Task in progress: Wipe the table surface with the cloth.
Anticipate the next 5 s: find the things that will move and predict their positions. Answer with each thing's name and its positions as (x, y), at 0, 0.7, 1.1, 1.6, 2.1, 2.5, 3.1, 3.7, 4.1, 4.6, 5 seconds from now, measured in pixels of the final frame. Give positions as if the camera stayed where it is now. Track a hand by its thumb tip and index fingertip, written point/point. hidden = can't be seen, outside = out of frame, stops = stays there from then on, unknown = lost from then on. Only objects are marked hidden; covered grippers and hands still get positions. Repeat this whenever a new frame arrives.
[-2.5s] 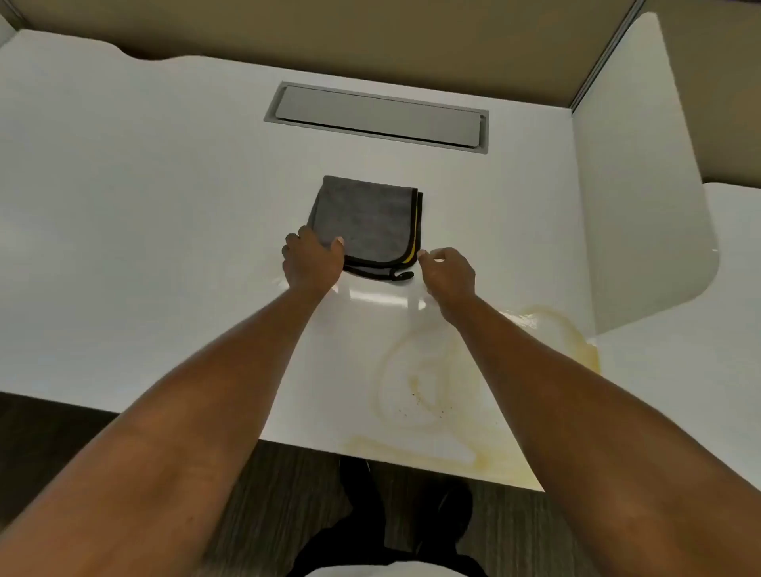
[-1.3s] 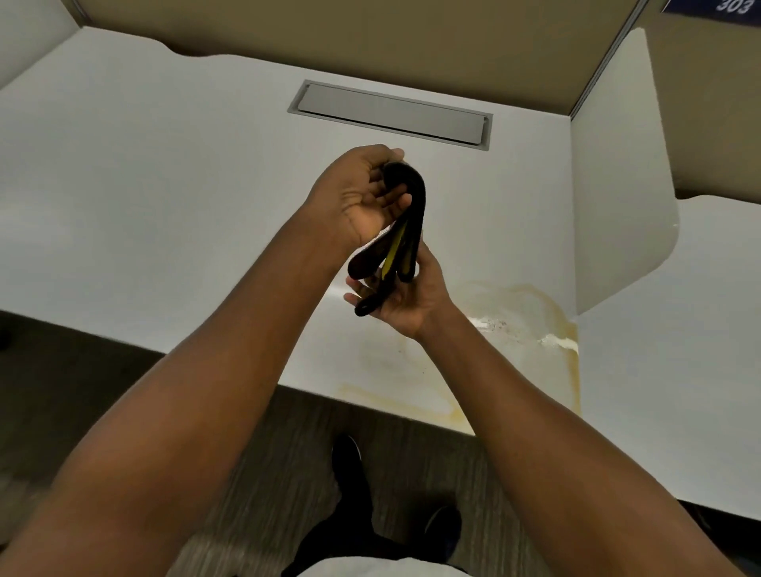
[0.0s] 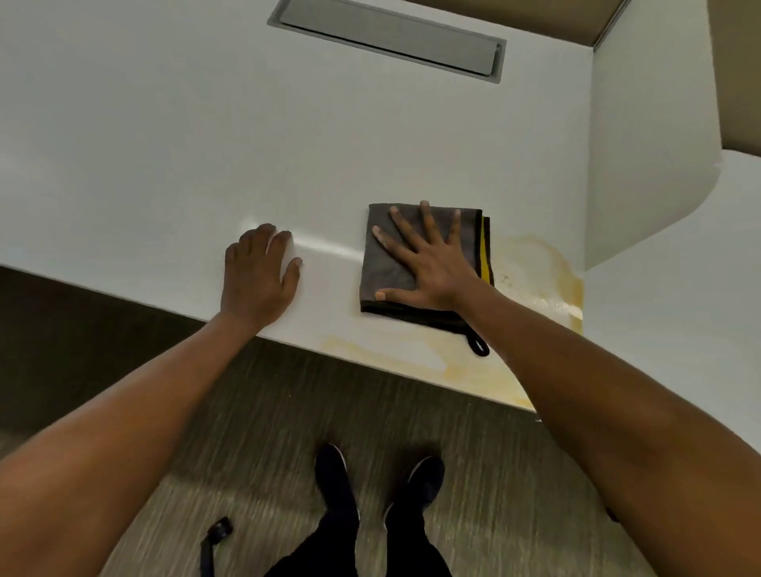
gray cloth with black and yellow trim: (424, 264) (376, 280) (461, 229) (386, 327) (377, 284) (467, 272) (473, 289) (446, 246) (531, 255) (479, 243) (510, 342)
left hand: (292, 263)/(280, 242) (276, 260)/(278, 235) (275, 261)/(279, 235) (270, 260)/(278, 237) (269, 264)/(277, 239) (273, 263)/(279, 241) (362, 272)/(360, 250) stops
right hand: (379, 289)/(381, 227) (335, 287)/(333, 248) (409, 226)/(435, 186) (343, 342)/(346, 292) (327, 283)/(353, 242) (428, 260)/(438, 225) (438, 281)/(445, 243) (407, 236)/(430, 202) (503, 237)/(529, 211) (458, 234)/(475, 205) (470, 316)/(505, 289)

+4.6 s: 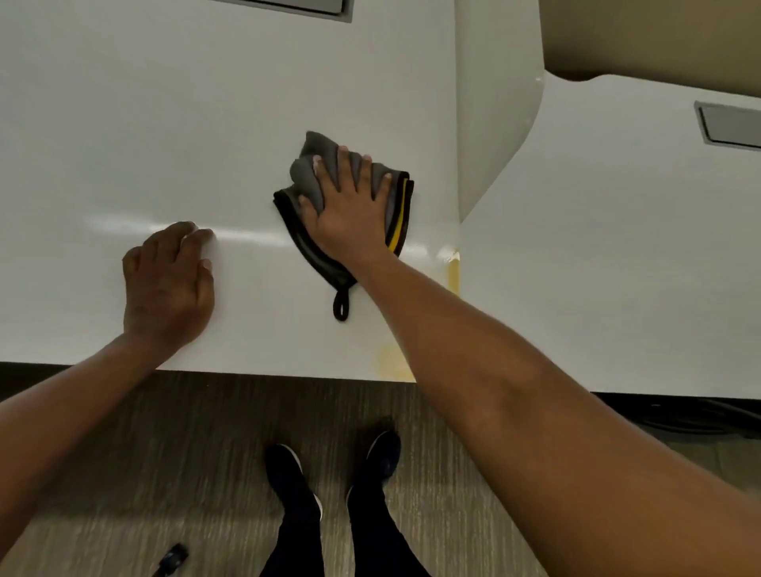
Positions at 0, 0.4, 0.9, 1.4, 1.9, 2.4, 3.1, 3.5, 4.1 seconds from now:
gray cloth with black and yellow trim: (345, 208) (386, 313) (428, 288) (314, 314) (412, 340) (325, 254) (135, 295) (247, 162) (160, 323)
left hand: (200, 266)/(199, 235) (201, 266)/(199, 236) (199, 268)/(198, 236) (198, 267)/(198, 236) (198, 268)/(199, 239) (24, 276)/(10, 252) outside outside outside
right hand: (315, 202)/(333, 165) (336, 294)/(375, 256) (393, 270)/(427, 234) (265, 308)/(307, 261) (372, 316)/(425, 288) (245, 233)/(315, 195) (82, 323)/(65, 272) (185, 156)/(216, 118) (94, 371)/(89, 301)

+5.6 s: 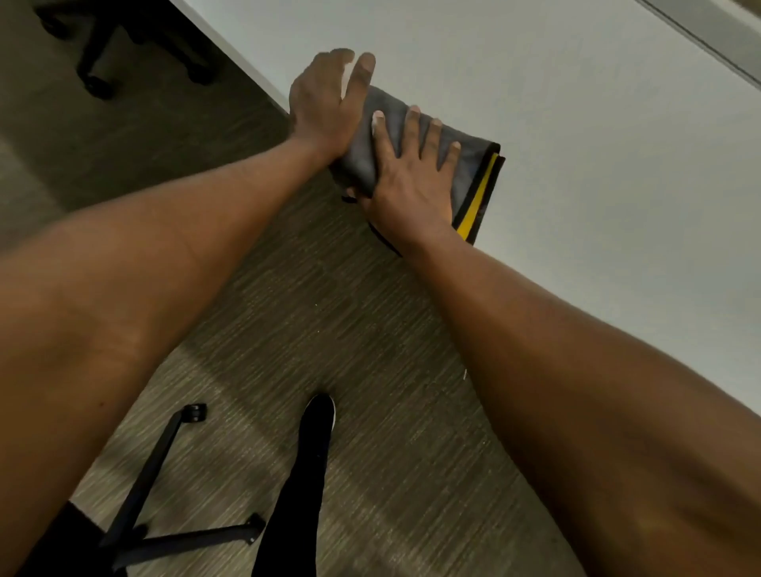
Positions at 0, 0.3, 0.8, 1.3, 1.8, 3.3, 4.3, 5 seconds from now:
gray cloth with black and yellow trim: (419, 168) (544, 289) (714, 451) (721, 493) (730, 414) (727, 440) (494, 127) (711, 346)
left hand: (366, 72)/(355, 79) (517, 196)/(474, 148) (710, 354)/(656, 282) (700, 362)/(665, 301) (689, 356)/(661, 304) (719, 368)/(685, 298) (407, 66)/(393, 56) (439, 124)/(429, 105)
right hand: (361, 195)/(391, 120) (473, 304)/(512, 229) (641, 454)/(694, 391) (724, 482)/(760, 470) outside/(752, 382) (702, 398)/outside (433, 89)/(498, 77) (669, 307)/(707, 280)

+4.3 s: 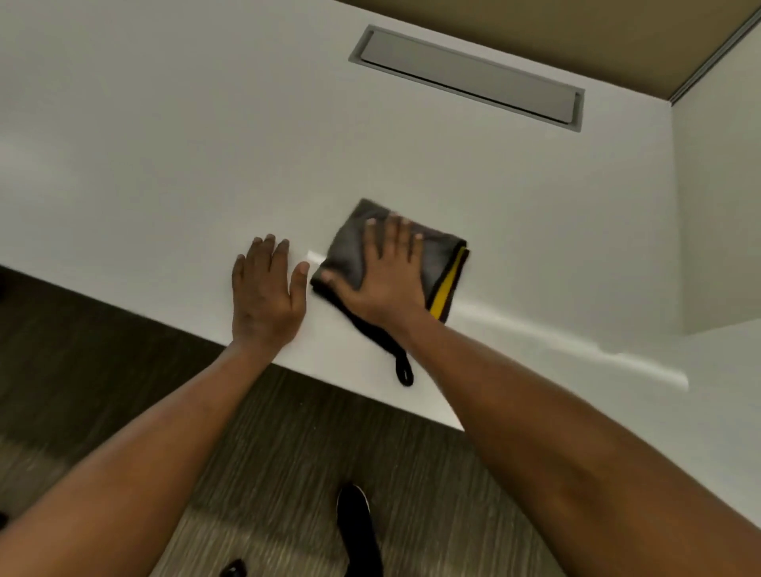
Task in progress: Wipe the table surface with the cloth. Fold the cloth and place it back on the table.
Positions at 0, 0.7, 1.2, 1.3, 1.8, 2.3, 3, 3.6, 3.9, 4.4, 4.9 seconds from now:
gray cloth with black and yellow trim: (390, 274) (633, 390) (618, 462) (576, 451) (547, 442) (741, 493) (624, 302) (437, 157) (417, 163) (410, 163) (415, 171)
left hand: (298, 267)/(280, 248) (347, 307)/(330, 283) (365, 318)/(346, 292) (388, 326)/(369, 299) (564, 372)/(528, 396) (738, 373)/(719, 331) (571, 252)/(581, 284) (433, 127)/(414, 148) (411, 171)/(393, 137) (408, 185)/(398, 151) (430, 248)/(416, 209)
right hand: (328, 274)/(374, 226) (582, 367)/(599, 327) (554, 418)/(607, 406) (506, 413)/(553, 392) (563, 360)/(514, 365) (695, 373)/(594, 387) (618, 253)/(613, 227) (473, 156)/(476, 143) (434, 175)/(452, 143) (410, 206)/(429, 176) (450, 275)/(463, 237)

